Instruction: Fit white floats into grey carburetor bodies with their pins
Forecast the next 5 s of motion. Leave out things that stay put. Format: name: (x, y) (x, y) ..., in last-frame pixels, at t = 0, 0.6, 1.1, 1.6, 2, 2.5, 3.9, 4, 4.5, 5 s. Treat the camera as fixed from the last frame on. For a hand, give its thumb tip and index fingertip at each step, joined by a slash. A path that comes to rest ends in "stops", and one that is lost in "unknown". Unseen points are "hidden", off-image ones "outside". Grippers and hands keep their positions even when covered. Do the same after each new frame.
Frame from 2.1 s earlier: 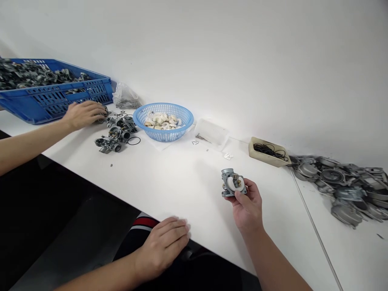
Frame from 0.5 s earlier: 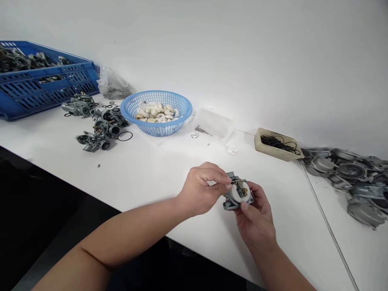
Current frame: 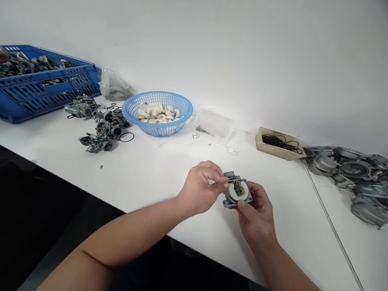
thin metal float pin: (232, 181) (228, 181) (229, 181) (228, 181) (222, 182) (223, 182) (227, 180) stops
left hand: (229, 183)/(230, 186) (223, 182)/(229, 185) (222, 183)/(231, 185) (218, 184)/(227, 184) (220, 185)/(220, 181) (222, 186)/(222, 183) (228, 181)/(226, 178) (228, 181)/(226, 178) (225, 179)/(224, 172) (225, 182)/(225, 174)
right hand: (239, 196)/(243, 185) (235, 196)/(242, 186) (235, 196)/(241, 186) (234, 198)/(239, 186) (231, 200)/(240, 188) (229, 199)/(239, 188) (230, 196)/(240, 187) stops

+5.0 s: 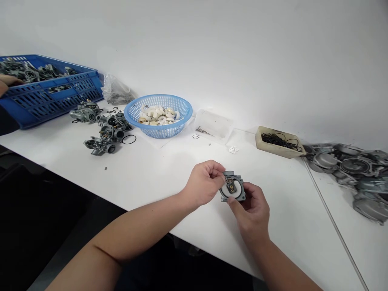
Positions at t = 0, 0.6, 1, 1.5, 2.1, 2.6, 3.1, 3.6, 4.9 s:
grey carburetor body with white float: (232, 188) (232, 187) (233, 187) (236, 184) (234, 181) (229, 181) (237, 179) (251, 177) (350, 218)
left hand: (225, 181)/(225, 173) (225, 179)/(223, 172) (222, 173)/(220, 167) (212, 166)/(212, 166) (211, 166)/(212, 167) (211, 165)/(213, 167) (212, 166)/(213, 168) stops
right hand: (231, 194)/(239, 185) (230, 192)/(237, 185) (235, 191)/(239, 184) (238, 189)/(242, 182) (236, 188)/(243, 179) (239, 188)/(241, 179) (240, 187)/(246, 174) (255, 190)/(258, 175) (353, 227)/(357, 225)

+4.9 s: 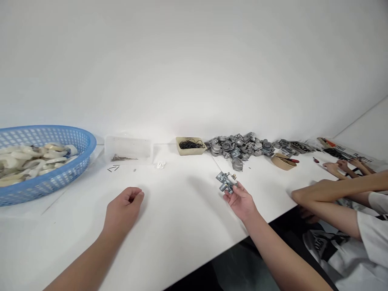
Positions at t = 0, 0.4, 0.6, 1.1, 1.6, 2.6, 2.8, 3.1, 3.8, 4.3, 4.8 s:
grey carburetor body with white float: (226, 182) (238, 170) (234, 166) (229, 159) (226, 156) (224, 158) (229, 171) (232, 172) (237, 173) hidden hidden
right hand: (232, 185)/(233, 182) (240, 169)/(239, 169) (235, 164)/(235, 163) (230, 158)/(231, 157) (226, 155)/(229, 153) (224, 159)/(228, 156) (228, 173)/(232, 166) (230, 177)/(234, 167) (164, 222)/(165, 199) (132, 211)/(131, 197) (133, 214)/(134, 197)

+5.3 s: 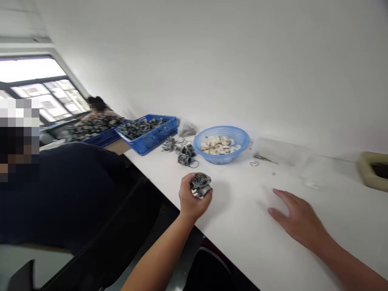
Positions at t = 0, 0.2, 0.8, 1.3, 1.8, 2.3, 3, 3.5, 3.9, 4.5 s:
grey carburetor body: (201, 185) (263, 213) (333, 227) (322, 222) (316, 221) (321, 232) hidden hidden hidden (354, 235)
white plastic float: hidden hidden hidden hidden hidden hidden hidden hidden (232, 144) (327, 238)
left hand: (205, 189)/(192, 175) (267, 230)/(251, 198) (320, 250)/(311, 202) (311, 237)/(312, 208) (318, 249)/(302, 215) (278, 200)/(274, 188) unknown
right hand: (268, 206)/(270, 191) (301, 227)/(284, 200) (333, 236)/(320, 210) (340, 233)/(316, 212) (331, 240)/(322, 214) (332, 249)/(325, 223) unknown

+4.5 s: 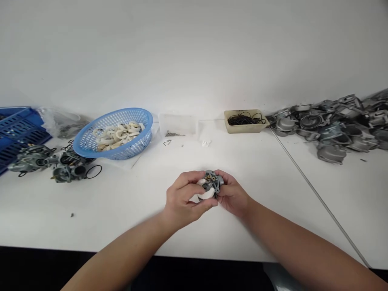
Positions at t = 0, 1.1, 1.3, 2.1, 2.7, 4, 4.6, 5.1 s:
grey carburetor body: (212, 183) (207, 186) (206, 187) (211, 193) (212, 191) (209, 192) (214, 192) (211, 185)
left hand: (216, 200)/(205, 192) (207, 194)/(199, 175) (205, 195)/(196, 171) (211, 201)/(206, 183) (209, 204)/(205, 182) (227, 206)/(210, 180) (213, 199)/(211, 182) (207, 192)/(209, 181)
right hand: (216, 195)/(211, 178) (210, 197)/(205, 182) (210, 198)/(205, 183) (210, 201)/(207, 181) (212, 204)/(210, 175) (213, 190)/(209, 179) (219, 185)/(210, 178) (213, 189)/(215, 171)

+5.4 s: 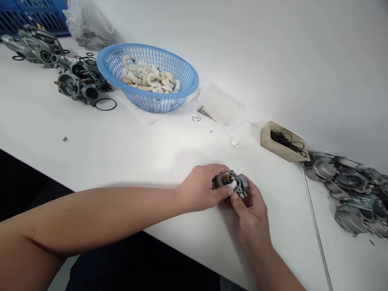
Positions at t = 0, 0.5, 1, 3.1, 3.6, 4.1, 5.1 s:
white plastic float: (229, 183) (233, 195) (235, 198) (240, 188) (238, 187) (236, 185) (234, 189)
left hand: (231, 191)/(234, 179) (239, 206)/(243, 188) (234, 196)/(230, 192) (234, 184)/(232, 177) unknown
right hand: (234, 191)/(242, 176) (244, 193)/(242, 178) (245, 200)/(245, 176) (234, 193)/(240, 176) unknown

